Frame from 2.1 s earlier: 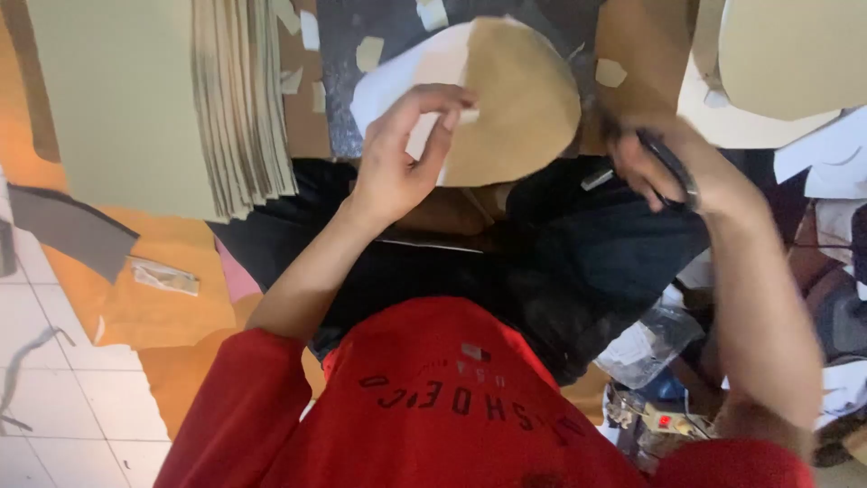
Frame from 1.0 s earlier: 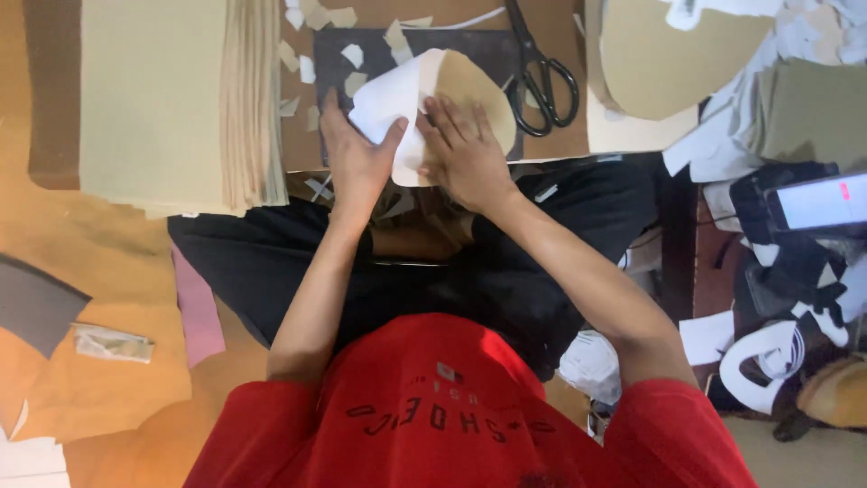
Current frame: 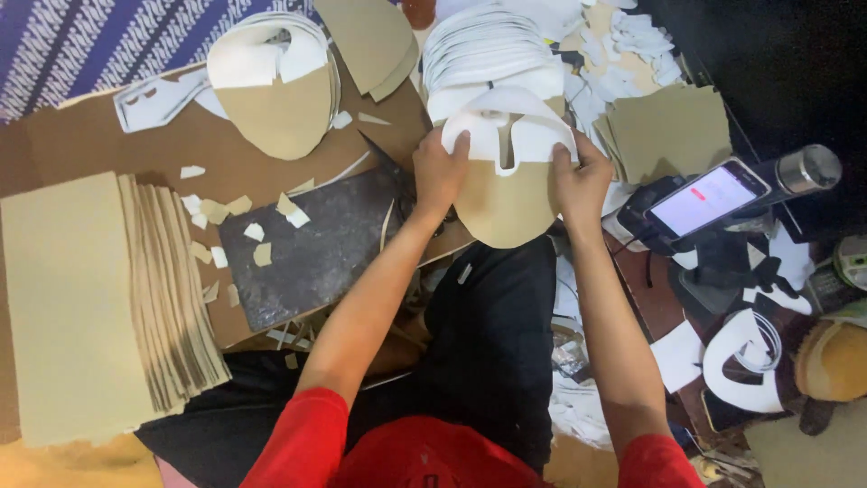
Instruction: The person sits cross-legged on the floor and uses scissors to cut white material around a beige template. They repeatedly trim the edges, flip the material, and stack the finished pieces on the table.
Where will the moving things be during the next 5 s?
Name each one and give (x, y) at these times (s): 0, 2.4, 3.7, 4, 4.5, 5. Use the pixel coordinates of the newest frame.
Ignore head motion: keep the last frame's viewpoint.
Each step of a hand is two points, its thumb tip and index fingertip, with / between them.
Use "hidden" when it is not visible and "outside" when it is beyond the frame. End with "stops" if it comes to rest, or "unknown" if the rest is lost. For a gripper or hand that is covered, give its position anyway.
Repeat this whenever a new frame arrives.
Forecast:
black scissors: (400, 179) (431, 197) (399, 378) (400, 380) (391, 316) (378, 310)
white and beige shoe upper: (508, 165) (478, 161) stops
white and beige shoe upper: (274, 84) (256, 118) (318, 281) (321, 289) (355, 241) (358, 243)
left hand: (464, 129)/(453, 135) (214, 95)/(219, 82) (281, 283)/(287, 260) (284, 296)/(290, 269) (320, 244)/(322, 231) (358, 257)/(351, 242)
right hand: (561, 146)/(562, 125) (412, 216)/(428, 197) (423, 397)/(402, 413) (438, 404)/(417, 422) (404, 318)/(400, 348) (380, 307)/(384, 345)

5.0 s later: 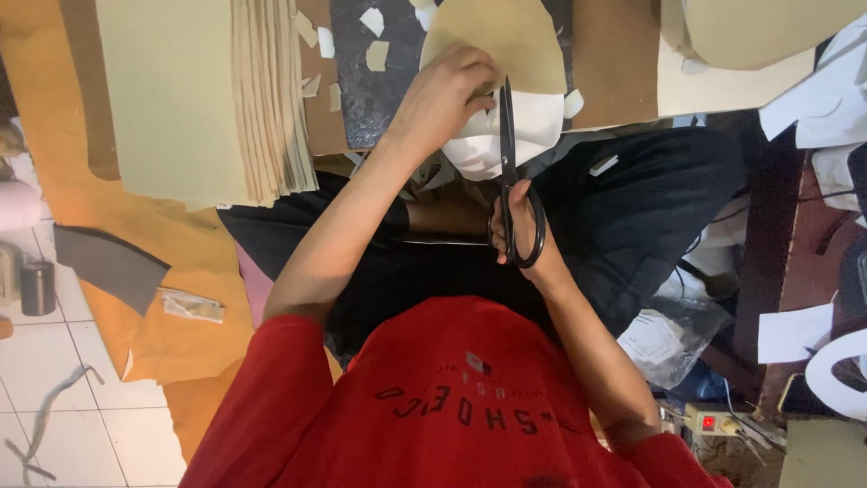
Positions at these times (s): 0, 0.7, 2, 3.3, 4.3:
black scissors: (512, 183) (518, 182) (489, 176) (513, 197) (491, 199)
white and beige shoe upper: (496, 87) (500, 87) (494, 90) (471, 95) (467, 97)
left hand: (497, 106)/(496, 82) (495, 83)/(493, 81) (466, 91)/(461, 99) (463, 84)/(462, 89) (458, 104)/(459, 105)
right hand: (522, 181)/(499, 223) (530, 180)/(508, 224) (479, 186)/(487, 223) (524, 204)/(485, 231) (529, 208)/(485, 242)

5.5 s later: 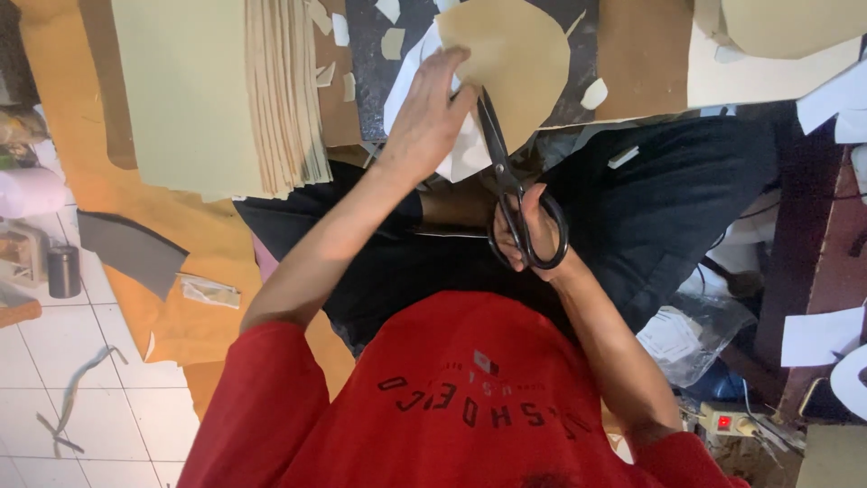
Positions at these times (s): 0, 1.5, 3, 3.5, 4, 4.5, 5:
black scissors: (509, 183) (562, 120) (649, 9) stops
white and beige shoe upper: (481, 84) (471, 60) (474, 100) (562, 135) outside outside outside
left hand: (470, 102)/(465, 90) (433, 94)/(444, 90) (466, 70)/(414, 38) (539, 52)/outside outside/(713, 26) outside outside
right hand: (535, 190)/(509, 238) (580, 126)/(586, 170) (466, 169)/(478, 97) (624, 94)/(640, 23) outside outside outside

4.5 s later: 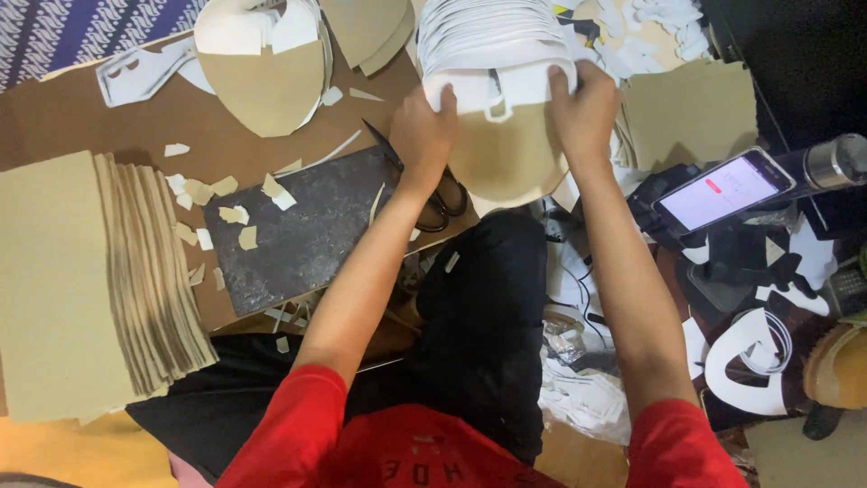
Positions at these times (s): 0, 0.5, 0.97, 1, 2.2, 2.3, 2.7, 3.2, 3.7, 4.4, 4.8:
black scissors: (423, 187) (423, 187) (423, 187) (423, 187) (322, 197) (349, 201) (382, 221) (371, 347) (374, 304) (396, 212) (375, 293)
white and beige shoe upper: (501, 125) (499, 109) (506, 104) (491, 159) stops
white and beige shoe upper: (261, 61) (261, 61) (261, 61) (261, 61) (271, 264) (277, 249) (316, 263) (299, 250) (332, 233) (331, 229) (340, 234)
left hand: (448, 85)/(436, 105) (471, 86)/(432, 97) (385, 87)/(368, 85) (343, 81)/(320, 77) (289, 197)/(287, 192) (273, 208)/(158, 160) (284, 288)/(296, 241) (262, 246)/(266, 226) (289, 223)/(290, 198) (328, 240)/(337, 232) (325, 252)/(339, 232)
right hand: (558, 68)/(567, 90) (554, 43)/(576, 29) (464, 133)/(474, 111) (457, 143)/(464, 123) (297, 250)/(327, 206) (316, 250)/(340, 204) (345, 258)/(366, 217) (384, 367)/(374, 364) (375, 299)/(384, 331) (396, 237)/(410, 219) (374, 301)/(383, 321)

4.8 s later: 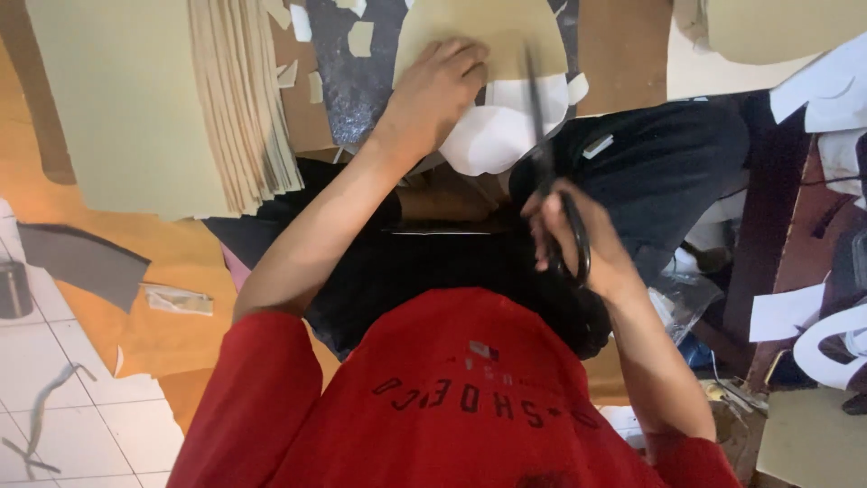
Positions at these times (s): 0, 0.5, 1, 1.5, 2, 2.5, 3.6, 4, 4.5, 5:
black scissors: (549, 183) (523, 192) (524, 174) (524, 182) (495, 175) (486, 176) (581, 169) (531, 180) (545, 158) (533, 166)
white and beige shoe upper: (490, 76) (492, 74) (492, 73) (489, 78) (489, 80) (487, 80) (474, 50) (478, 63) (478, 53) (507, 44)
left hand: (455, 94)/(483, 71) (474, 70)/(488, 55) (472, 77)/(488, 69) (474, 82)/(463, 76) (461, 87)/(461, 80) (462, 83)/(459, 78) (471, 18)/(458, 17) (442, 80)/(473, 41) (456, 63)/(468, 27) (499, 41)/(507, 27)
right hand: (546, 193)/(531, 214) (541, 190)/(509, 232) (544, 171)/(514, 222) (526, 184)/(517, 234) (501, 175)/(489, 227) (477, 189)/(482, 223) (591, 203)/(552, 208) (530, 208)/(505, 215) (537, 184)/(522, 195) (547, 186)/(503, 201)

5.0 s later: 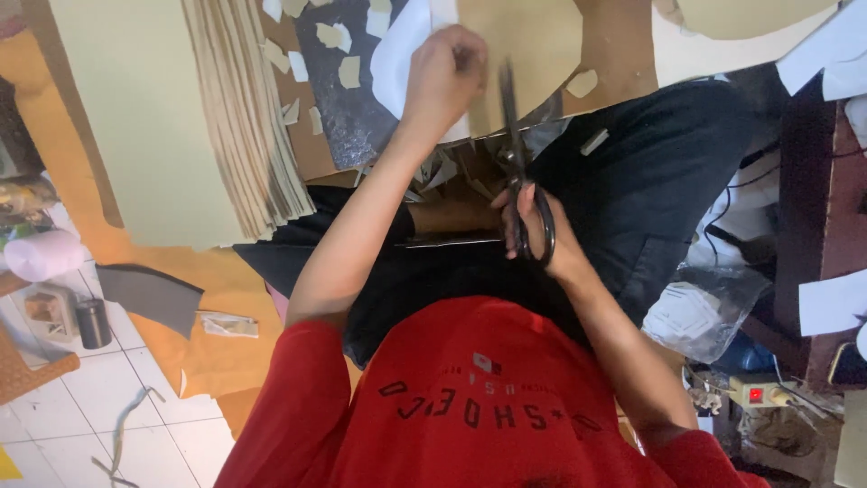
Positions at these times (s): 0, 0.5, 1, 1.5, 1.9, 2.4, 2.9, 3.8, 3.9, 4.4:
black scissors: (520, 169) (498, 160) (493, 153) (504, 147) (510, 142) (520, 144) (594, 63) (523, 208) (518, 201) (534, 192)
white and beige shoe upper: (482, 57) (481, 60) (479, 55) (480, 52) (477, 52) (477, 52) (479, 73) (491, 84) stops
left hand: (474, 55)/(480, 41) (468, 56)/(472, 41) (458, 59)/(469, 33) (453, 58)/(467, 30) (454, 62)/(469, 33) (451, 62)/(466, 39) (501, 84)/(490, 91) (472, 100)/(475, 93) (471, 101)/(474, 96) (469, 117)/(474, 86)
right hand: (528, 187)/(495, 206) (535, 173)/(481, 213) (514, 170)/(482, 209) (533, 157)/(494, 205) (524, 147)/(502, 188) (536, 149)/(516, 195) (583, 90)/(605, 96) (554, 218)/(509, 249) (557, 213)/(509, 245) (543, 207)/(527, 225)

